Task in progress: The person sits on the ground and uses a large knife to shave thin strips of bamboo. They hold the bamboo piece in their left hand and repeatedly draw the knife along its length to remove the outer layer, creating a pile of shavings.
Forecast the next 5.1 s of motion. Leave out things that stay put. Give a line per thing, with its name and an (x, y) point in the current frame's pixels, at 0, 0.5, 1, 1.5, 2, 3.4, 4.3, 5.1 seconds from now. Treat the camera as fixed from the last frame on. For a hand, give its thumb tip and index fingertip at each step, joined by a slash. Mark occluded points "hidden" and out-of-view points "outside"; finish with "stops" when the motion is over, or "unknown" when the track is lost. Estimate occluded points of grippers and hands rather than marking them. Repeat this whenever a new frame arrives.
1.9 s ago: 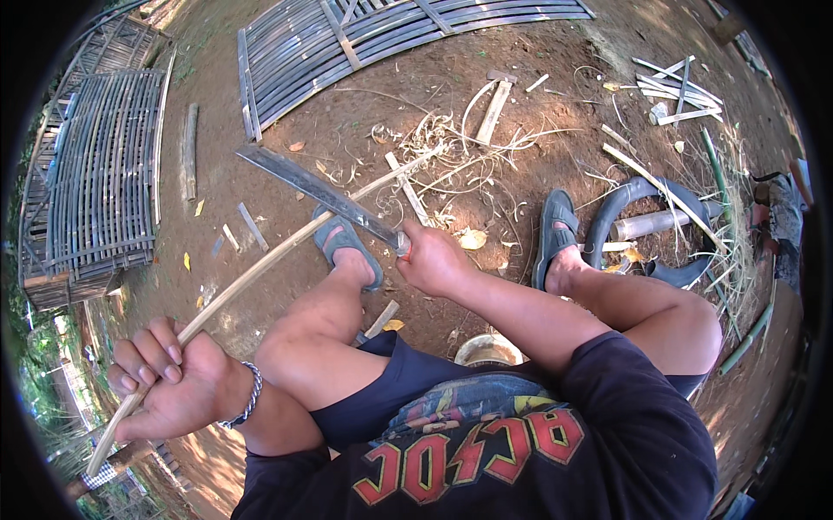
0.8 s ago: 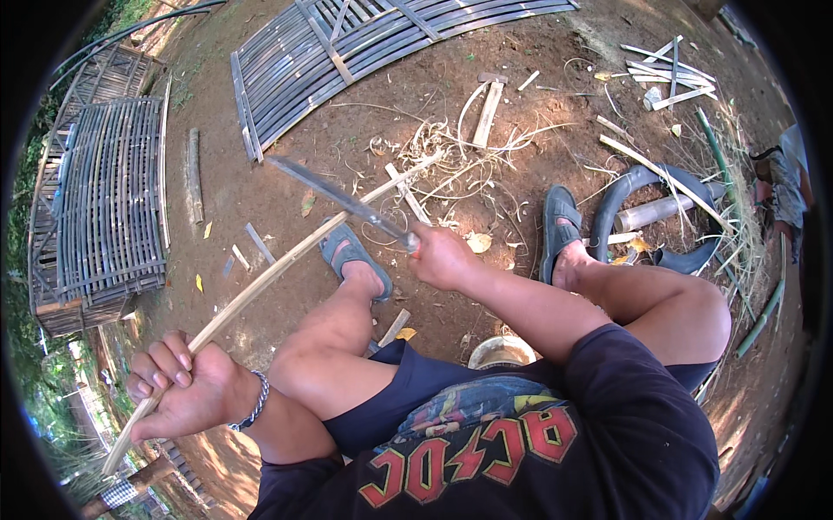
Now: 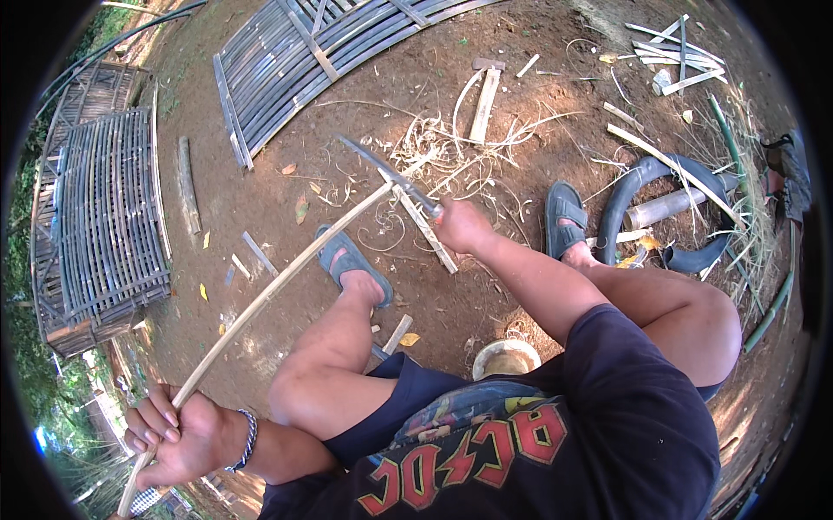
large knife with orange handle: (404, 185) (326, 225) (285, 303) (267, 312) (303, 280) (344, 233) (355, 231) (373, 214)
long bamboo strip: (280, 281) (287, 284) (270, 322) (256, 345) (249, 352) (272, 329) (279, 316) (288, 303)
left hand: (141, 491)/(149, 447) (146, 510)/(154, 467) outside/(173, 485) outside/(175, 488) outside/(172, 481) outside/(179, 488) stops
right hand: (436, 229)/(437, 216) (393, 265)/(390, 243) (374, 320)/(370, 301) (363, 330)/(363, 311) (396, 312)/(384, 282) (415, 284)/(409, 253) (421, 280)/(416, 254) (430, 262)/(430, 241)

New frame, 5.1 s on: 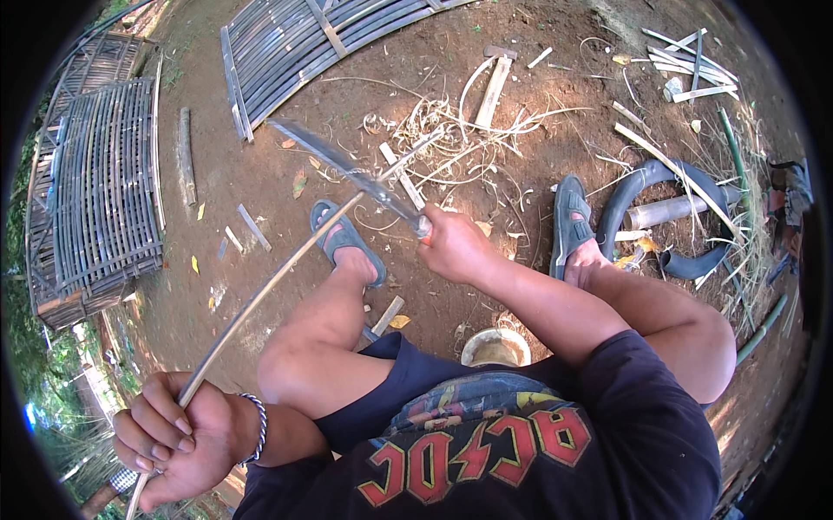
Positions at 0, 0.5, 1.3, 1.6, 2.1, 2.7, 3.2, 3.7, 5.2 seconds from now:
large knife with orange handle: (374, 188) (364, 194) (413, 164) (417, 162) (410, 164) (432, 158) (417, 163) (447, 152) (467, 159)
long bamboo strip: (279, 273) (280, 269) (287, 250) (289, 249) (289, 245) stops
left hand: (148, 518)/(152, 466) (141, 512)/(147, 458) (129, 498)/(136, 448) (128, 500)/(134, 446) (129, 502)/(131, 442) (128, 496)/(126, 436) (116, 484)/(118, 428) (105, 476)/(117, 427) (105, 462)/(115, 411)
right hand: (428, 242)/(429, 221) (420, 236)/(421, 219) (444, 212)/(445, 198) (446, 210)/(447, 195) (443, 208)/(444, 194) (458, 202)/(460, 188) (454, 203)/(457, 193) (467, 188)/(471, 181) (491, 195)/(493, 187)

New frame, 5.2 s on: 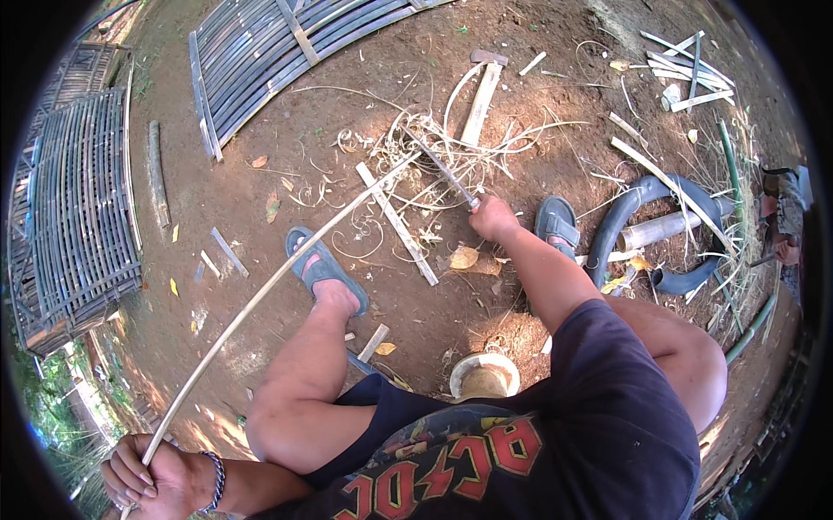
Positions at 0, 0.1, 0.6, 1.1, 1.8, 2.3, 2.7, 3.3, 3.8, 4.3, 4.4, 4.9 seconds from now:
large knife with orange handle: (450, 177) (449, 181) (450, 199) (355, 214) (404, 179) (414, 174) (439, 176) (443, 179) (443, 181) (335, 226) (319, 236) (375, 204)
long bamboo strip: (260, 292) (256, 293) (237, 296) (236, 329) (252, 304) (261, 283) (263, 281) (230, 322) (221, 332) (224, 350) (224, 353) (224, 362)
left hand: outside/(130, 499) outside/(133, 499) (121, 472)/(122, 440) outside/(145, 491) outside/(141, 496) (122, 516)/(128, 490) (118, 506)/(124, 481) outside/(124, 479) (134, 506)/(122, 463) outside/(136, 485) outside/(139, 491) outside/(144, 497)
right hand: (476, 216)/(478, 206) (478, 218)/(479, 207) (453, 224)/(462, 220) (409, 258)/(409, 240) (440, 222)/(444, 213) (449, 213)/(452, 203) (465, 217)/(467, 208) (466, 224)/(475, 207) (464, 223)/(475, 210) (386, 277)/(389, 256) (378, 282)/(380, 257) (410, 254)/(414, 235)

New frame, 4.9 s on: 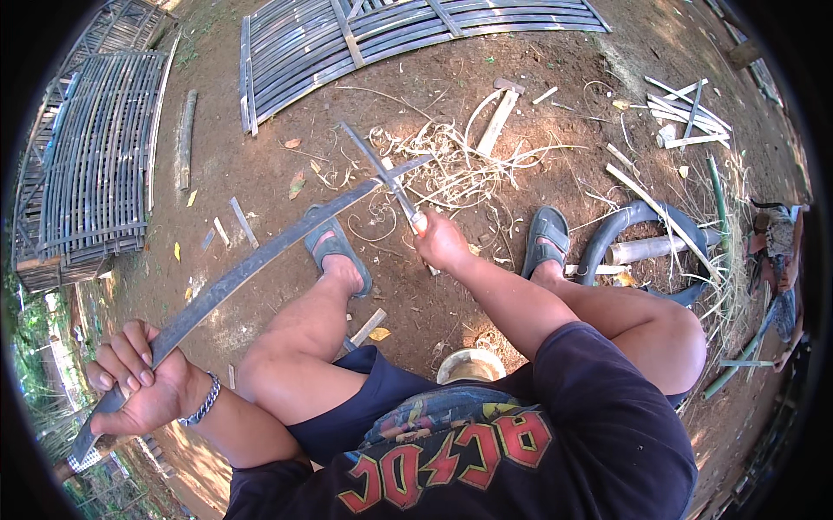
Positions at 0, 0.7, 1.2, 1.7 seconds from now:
large knife with orange handle: (396, 190) (454, 212) (450, 233) (454, 266)
long bamboo strip: (251, 263) (243, 261) (200, 281) (243, 264)
left hand: (96, 436)/(106, 385) (111, 429)/(104, 342) (83, 379)/(89, 326) (60, 353)/(65, 340)
right hand: (420, 235)/(425, 221) (465, 252)/(474, 249) (442, 255)/(463, 227) (459, 210)/(455, 196)

